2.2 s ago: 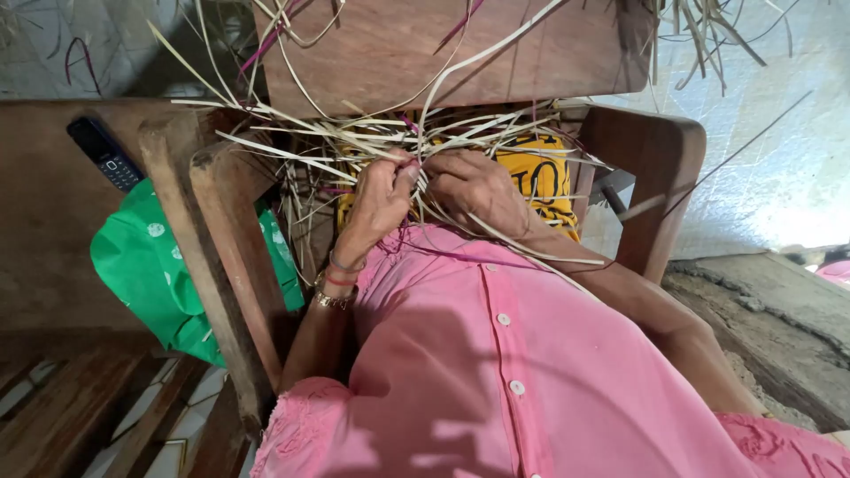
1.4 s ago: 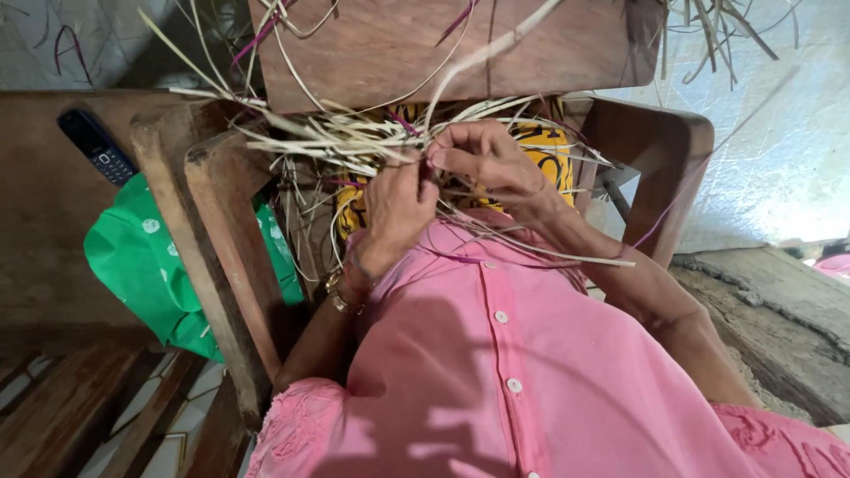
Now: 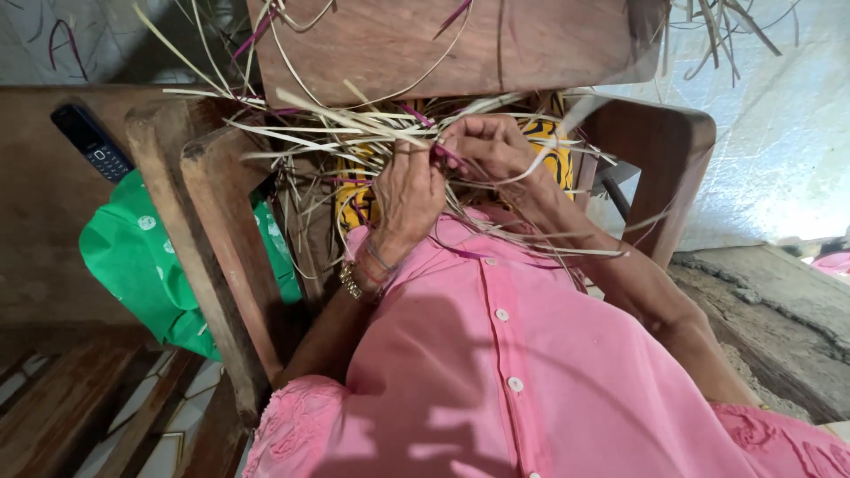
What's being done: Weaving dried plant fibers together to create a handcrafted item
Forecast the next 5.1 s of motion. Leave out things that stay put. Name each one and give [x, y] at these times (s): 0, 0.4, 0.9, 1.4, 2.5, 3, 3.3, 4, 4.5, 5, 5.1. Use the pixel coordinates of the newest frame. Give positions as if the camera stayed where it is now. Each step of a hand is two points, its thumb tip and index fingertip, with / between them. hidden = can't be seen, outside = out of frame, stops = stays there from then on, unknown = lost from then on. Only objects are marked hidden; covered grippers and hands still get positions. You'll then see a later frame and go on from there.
left hand: [434, 169]/[430, 152] [433, 154]/[433, 147] [434, 148]/[424, 147] [437, 151]/[433, 148] [421, 153]/[424, 151] [422, 159]/[433, 157] [437, 163]/[437, 157] [431, 171]/[438, 164] [431, 158]/[434, 147] stops
right hand: [439, 144]/[437, 149] [441, 142]/[438, 137] [508, 178]/[485, 176] [448, 141]/[452, 137] [442, 162]/[436, 145] [439, 180]/[443, 178] [452, 179]/[463, 174] [458, 127]/[447, 142] [450, 148]/[444, 142] [468, 154]/[462, 155] [466, 166]/[458, 168]

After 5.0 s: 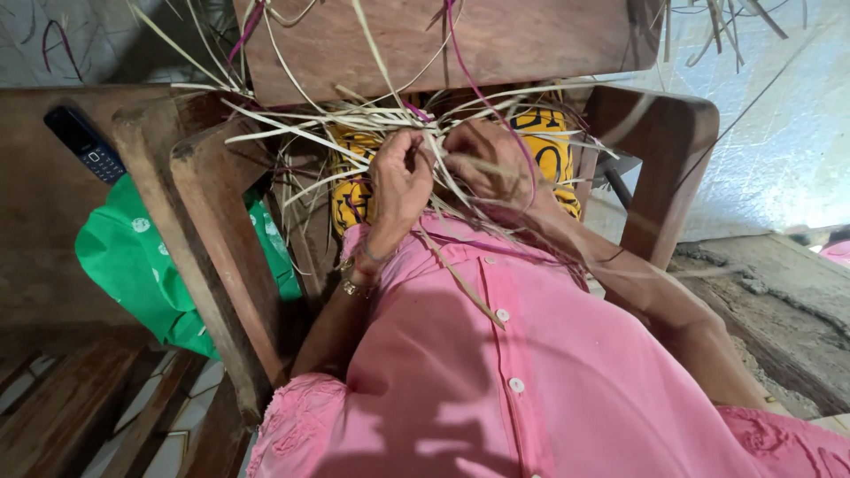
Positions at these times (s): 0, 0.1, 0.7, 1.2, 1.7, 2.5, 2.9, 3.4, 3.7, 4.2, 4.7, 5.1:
left hand: [423, 148]/[430, 145] [423, 147]/[430, 143] [439, 157]/[439, 156] [441, 151]/[442, 163] [441, 150]/[441, 150] [441, 147]/[443, 162] [447, 139]/[440, 151] [418, 165]/[421, 173] [425, 178]/[426, 178] [356, 215]/[327, 164] [424, 170]/[434, 160] [429, 170]/[431, 166]
right hand: [462, 147]/[457, 148] [461, 159]/[454, 162] [464, 121]/[456, 130] [460, 149]/[450, 140] [444, 149]/[439, 129] [460, 208]/[470, 185] [463, 183]/[459, 160] [444, 171]/[450, 157] [445, 166]/[449, 147] [448, 155]/[445, 158] [435, 174]/[438, 166] [449, 165]/[443, 152]

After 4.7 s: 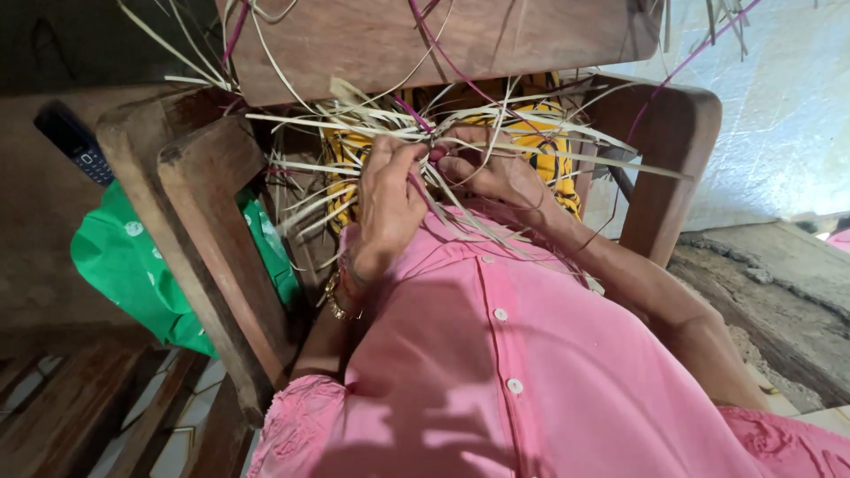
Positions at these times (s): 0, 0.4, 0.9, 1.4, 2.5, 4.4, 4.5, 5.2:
woven piece of cream and magenta plant fibers: [432, 146] [430, 150] [429, 147] [432, 145] [430, 147] [438, 7] outside [440, 20]
left hand: [417, 167]/[427, 157] [424, 166]/[426, 162] [424, 174]/[430, 161] [433, 161]/[435, 158] [426, 155]/[435, 155] [436, 20]/[451, 22] [466, 8]/[475, 6] [433, 37]/[437, 39]
right hand: [428, 172]/[431, 164] [442, 162]/[436, 148] [445, 154]/[439, 158] [444, 172]/[456, 170] [449, 180]/[453, 172] [583, 65]/[513, 57] [522, 49]/[525, 15] outside/[711, 63]

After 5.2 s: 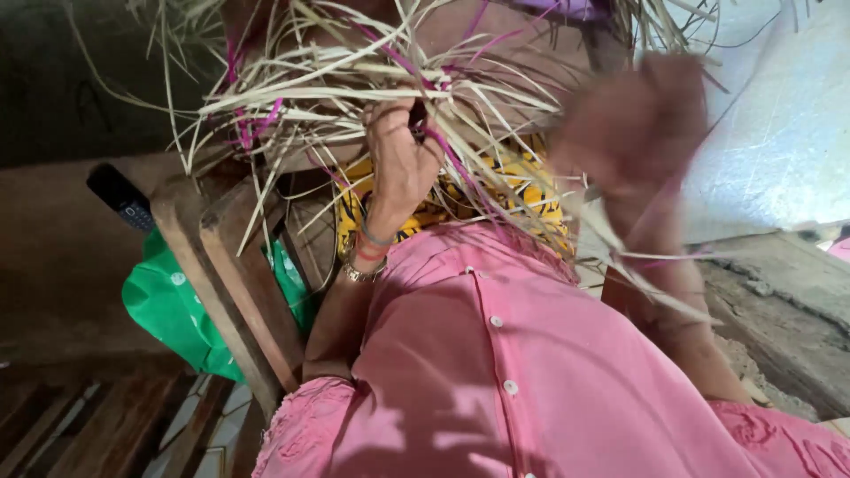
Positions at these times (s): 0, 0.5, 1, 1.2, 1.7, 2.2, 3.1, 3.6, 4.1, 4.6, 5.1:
woven piece of cream and magenta plant fibers: [433, 106] [437, 113] [444, 119] [447, 122] [453, 123] [453, 124] [446, 128] [452, 132] [460, 137] [455, 128] [452, 124]
left hand: [428, 118]/[431, 122] [441, 118]/[438, 119] [444, 102]/[441, 116] [460, 113]/[454, 121] [455, 118]/[438, 119] [442, 131]/[447, 137] [436, 146]/[441, 138] [437, 138]/[442, 131] [458, 155]/[458, 137] [447, 142]/[457, 133] [452, 132]/[446, 130]
right hand: [697, 95]/[661, 141] [452, 124]/[459, 117] [411, 236]/[417, 222] [389, 258]/[410, 229] [391, 251]/[408, 234] [453, 228]/[433, 200] [464, 149]/[456, 152] [474, 165]/[471, 158] [475, 136]/[475, 156] [481, 125]/[469, 114] [490, 147]/[473, 136]

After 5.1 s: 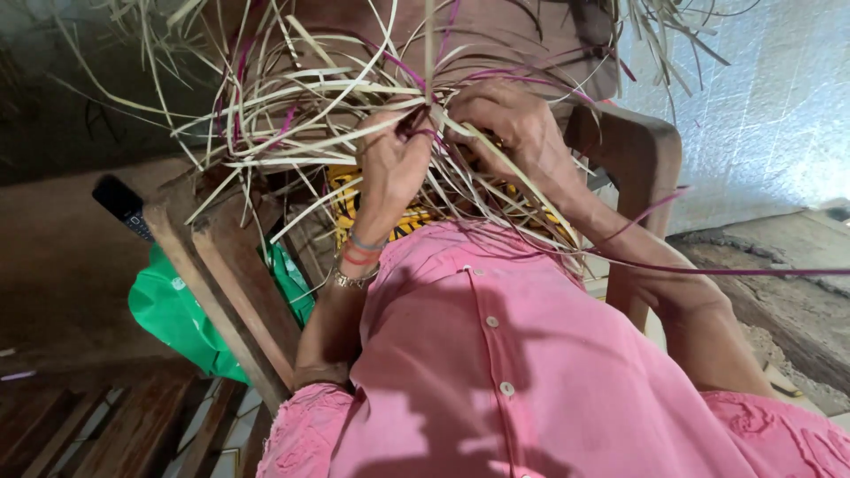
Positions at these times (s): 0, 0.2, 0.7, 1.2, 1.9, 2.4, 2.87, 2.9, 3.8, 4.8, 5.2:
woven piece of cream and magenta plant fibers: [429, 112] [431, 107] [446, 108] [447, 110] [454, 111] [448, 107] [446, 107] [444, 109] [436, 99] [423, 83] [419, 82]
left hand: [434, 121]/[428, 119] [430, 129]/[436, 129] [440, 126]/[451, 106] [443, 133]/[441, 138] [450, 131]/[441, 139] [439, 119]/[453, 125] [445, 114]/[443, 109] [436, 114]/[438, 106] [432, 111]/[426, 88] [412, 73]/[420, 79] [383, 3]/[388, 27]
right hand: [461, 130]/[447, 122] [460, 133]/[459, 126] [466, 121]/[465, 129] [480, 93]/[480, 93] [478, 113]/[469, 110] [490, 149]/[482, 140] [495, 98]/[477, 115] [492, 105]/[491, 125] [469, 195]/[469, 174] [446, 118]/[451, 132] [436, 122]/[460, 141]

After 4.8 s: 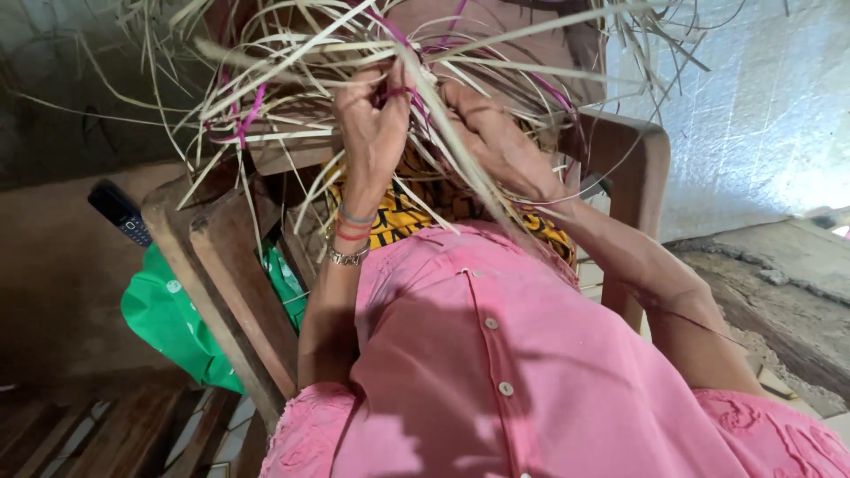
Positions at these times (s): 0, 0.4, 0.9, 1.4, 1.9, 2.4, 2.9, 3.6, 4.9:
woven piece of cream and magenta plant fibers: [417, 82] [413, 81] [433, 67] [413, 73] [398, 89] [394, 93] [393, 91] [356, 99] [347, 100]
left hand: [406, 74]/[414, 80] [379, 6]/[384, 29] [209, 146]/[181, 104] [463, 261]/[408, 258] [391, 104]/[379, 105] [386, 111]/[378, 105] [394, 112]/[387, 113] [338, 113]/[334, 109] [305, 123]/[305, 113]
right hand: [439, 116]/[444, 130] [429, 119]/[453, 137] [458, 65]/[472, 87] [431, 104]/[439, 105] [410, 143]/[410, 117] [402, 150]/[403, 128] [444, 112]/[448, 69] [415, 74]/[411, 67] [404, 59]/[428, 61]

